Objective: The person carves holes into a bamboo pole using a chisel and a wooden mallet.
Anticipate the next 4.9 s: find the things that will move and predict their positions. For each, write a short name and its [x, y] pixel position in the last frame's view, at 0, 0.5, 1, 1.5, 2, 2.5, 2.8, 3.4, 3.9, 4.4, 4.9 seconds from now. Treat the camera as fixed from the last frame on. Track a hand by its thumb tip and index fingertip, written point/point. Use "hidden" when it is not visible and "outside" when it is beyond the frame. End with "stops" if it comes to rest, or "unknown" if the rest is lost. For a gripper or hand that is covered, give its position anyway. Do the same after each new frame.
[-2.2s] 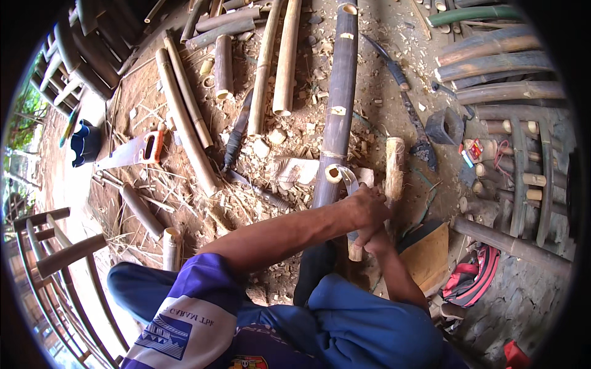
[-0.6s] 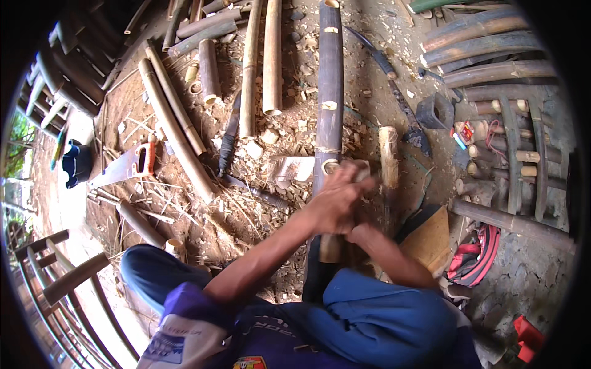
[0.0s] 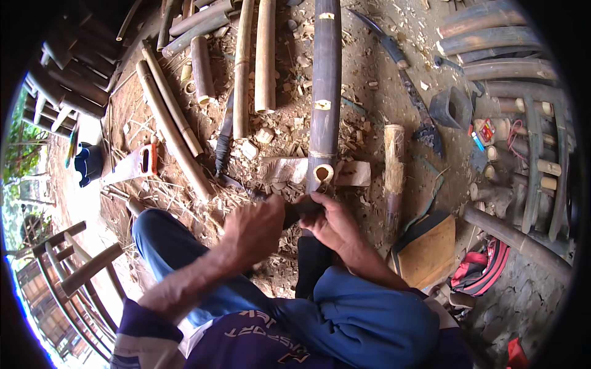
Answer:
curved carving knife with black-wrapped handle: [294, 213] [291, 223] [279, 212] [291, 181] [314, 224] [310, 180] [343, 207] [375, 153] [363, 185] [337, 220] [354, 205]
slim pale bamboo pole: [172, 100] [172, 100] [172, 100] [172, 100] [172, 100] [172, 100] [172, 100] [172, 100] [172, 100] [172, 100] [148, 90]
left hand: [278, 225]/[274, 215] [295, 244]/[282, 233] [274, 225]/[263, 214] [266, 181]/[264, 176] [315, 249]/[298, 239] [284, 191]/[278, 188] [340, 260]/[355, 242] [370, 173]/[383, 132] [381, 197]/[386, 140] [330, 189]/[339, 155] [201, 114]/[177, 103]
right hand: [317, 193]/[306, 199] [303, 191]/[299, 200] [306, 182]/[296, 188] [314, 178]/[304, 176] [317, 197]/[315, 206] [317, 174]/[305, 173] [334, 215]/[331, 205] [362, 162]/[357, 146] [370, 181]/[371, 168] [333, 194]/[334, 201] [352, 217]/[365, 200]

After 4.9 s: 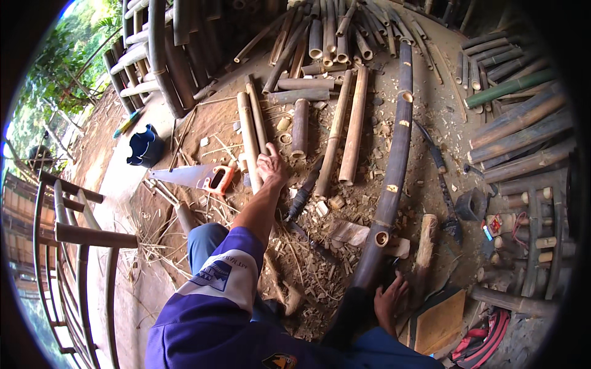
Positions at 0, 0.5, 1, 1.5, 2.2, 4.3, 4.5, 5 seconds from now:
slim pale bamboo pole: [258, 120] [327, 160] [331, 168] [375, 81] [488, 207] [514, 214] [511, 206] [473, 273]
wooden club mallet: [425, 249] [425, 249] [425, 249] [425, 253] [426, 250] hidden [469, 260] [423, 269]
left hand: [284, 165]/[269, 145] [339, 194]/[322, 178] [318, 162]/[326, 148] [393, 78]/[382, 72] [492, 222]/[501, 211] [457, 262]/[472, 222] [440, 250]/[443, 232] [449, 261]/[445, 253]
right hand: [385, 287]/[399, 274] [373, 217]/[361, 216] [408, 253]/[412, 243] [410, 270]/[428, 262] [412, 268]/[430, 261] unknown

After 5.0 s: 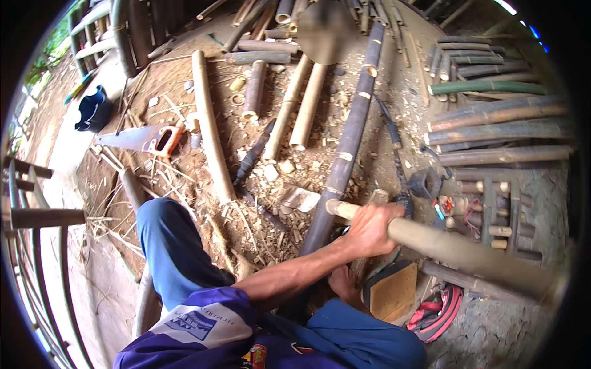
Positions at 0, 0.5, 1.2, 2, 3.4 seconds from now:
curved carving knife with black-wrapped handle: hidden [337, 269] [347, 237] [352, 216] [356, 241]
slim pale bamboo pole: [425, 240] [220, 135] [230, 133] stops
wooden club mallet: [368, 235] [360, 218] stops
left hand: [398, 227]/[394, 220] [237, 135]/[217, 133] [351, 247]/[374, 231] [361, 229]/[382, 210] [359, 247]/[373, 221]
right hand: [330, 267]/[338, 253] [342, 260]/[336, 248] [345, 232]/[349, 228] [362, 212]/[360, 213] [345, 238]/[343, 223]

